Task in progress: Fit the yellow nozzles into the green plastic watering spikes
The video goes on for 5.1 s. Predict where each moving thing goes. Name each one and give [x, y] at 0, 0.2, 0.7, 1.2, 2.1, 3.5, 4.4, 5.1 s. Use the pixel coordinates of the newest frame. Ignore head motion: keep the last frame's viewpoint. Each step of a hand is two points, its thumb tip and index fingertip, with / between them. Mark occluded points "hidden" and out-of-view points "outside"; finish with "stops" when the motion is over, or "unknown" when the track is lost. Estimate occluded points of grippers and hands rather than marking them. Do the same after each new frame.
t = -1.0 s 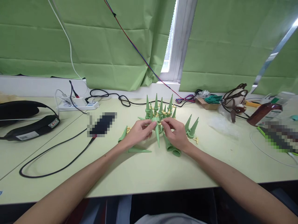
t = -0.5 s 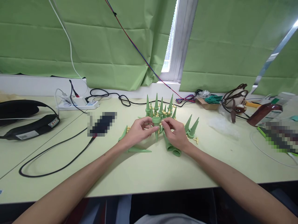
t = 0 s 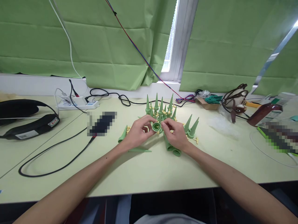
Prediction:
left hand: [158, 129]/[158, 125] [156, 129]/[155, 125] [157, 129]/[154, 130] [157, 122]/[156, 133] [159, 130]/[158, 129] [158, 122]/[157, 136] [160, 132]/[154, 130] [153, 131]/[157, 128]

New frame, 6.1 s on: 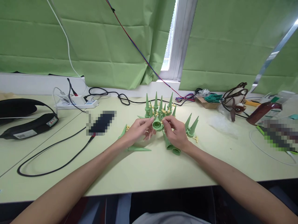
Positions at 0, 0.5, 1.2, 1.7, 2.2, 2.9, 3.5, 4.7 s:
left hand: [156, 119]/[154, 130] [158, 124]/[154, 130] [160, 129]/[158, 126] [157, 129]/[160, 125] [156, 127]/[155, 120] [159, 122]/[157, 133] [162, 130]/[154, 129] [157, 121]/[157, 131]

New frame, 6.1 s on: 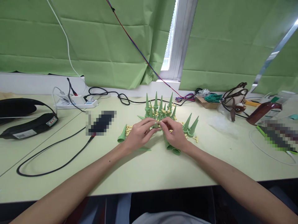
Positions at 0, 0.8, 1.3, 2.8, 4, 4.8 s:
green plastic watering spike: [156, 126] [154, 124] [152, 124] [154, 125] [150, 125] [150, 130]
yellow plastic valve: hidden [157, 124] [157, 127] [157, 128] [155, 128] [154, 134]
left hand: [156, 129]/[158, 128] [158, 123]/[156, 127] [157, 121]/[154, 128] [154, 120]/[154, 129] [153, 127]/[153, 129] [145, 128]/[147, 128]
right hand: [161, 124]/[161, 128] [158, 126]/[160, 128] [155, 131]/[159, 131] [153, 135]/[158, 133] [160, 127]/[158, 129] [158, 131]/[158, 134]

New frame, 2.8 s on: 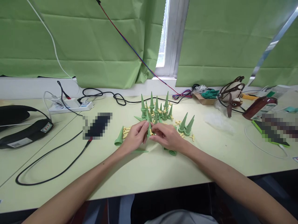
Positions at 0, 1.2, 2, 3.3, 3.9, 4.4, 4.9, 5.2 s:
small yellow nozzle: hidden hidden hidden [149, 126] [151, 127] [156, 125] [157, 126] [154, 130]
left hand: [150, 123]/[150, 132] [149, 129]/[150, 131] [142, 130]/[143, 130] [145, 126]/[146, 129] [141, 119]/[143, 123] [151, 126]/[148, 123] [152, 140]/[148, 131] [152, 141]/[148, 134]
right hand: [149, 138]/[154, 135] [157, 129]/[155, 131] [155, 132]/[155, 135] [149, 129]/[148, 130] [153, 129]/[150, 127] [157, 127]/[155, 125] [156, 129]/[156, 128] [154, 132]/[153, 132]

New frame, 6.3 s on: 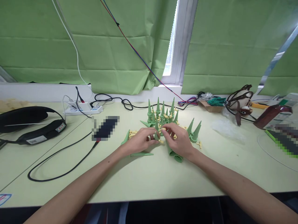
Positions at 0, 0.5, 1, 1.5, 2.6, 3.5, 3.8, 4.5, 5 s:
green plastic watering spike: [156, 133] [156, 134] [156, 134] [154, 129] [152, 127] [152, 129] stops
yellow plastic valve: [161, 141] [162, 140] [162, 140] [160, 134] [158, 130] stops
left hand: [160, 141]/[160, 140] [160, 138]/[162, 138] [160, 139]/[162, 137] [160, 131]/[160, 131] [157, 125]/[156, 127] [160, 131]/[159, 131] stops

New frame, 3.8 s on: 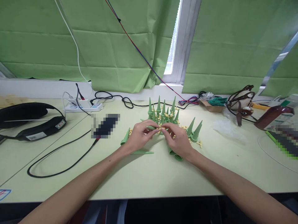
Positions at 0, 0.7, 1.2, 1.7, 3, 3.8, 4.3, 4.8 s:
green plastic watering spike: [153, 128] [152, 129] [152, 129] [153, 130] [154, 131] [154, 134] stops
right hand: [163, 130]/[161, 129] [163, 130]/[161, 128] [163, 130]/[161, 128] [163, 129]/[161, 129] [165, 129]/[162, 129] [164, 127]/[167, 135] [163, 127]/[170, 138] [163, 130]/[162, 132]

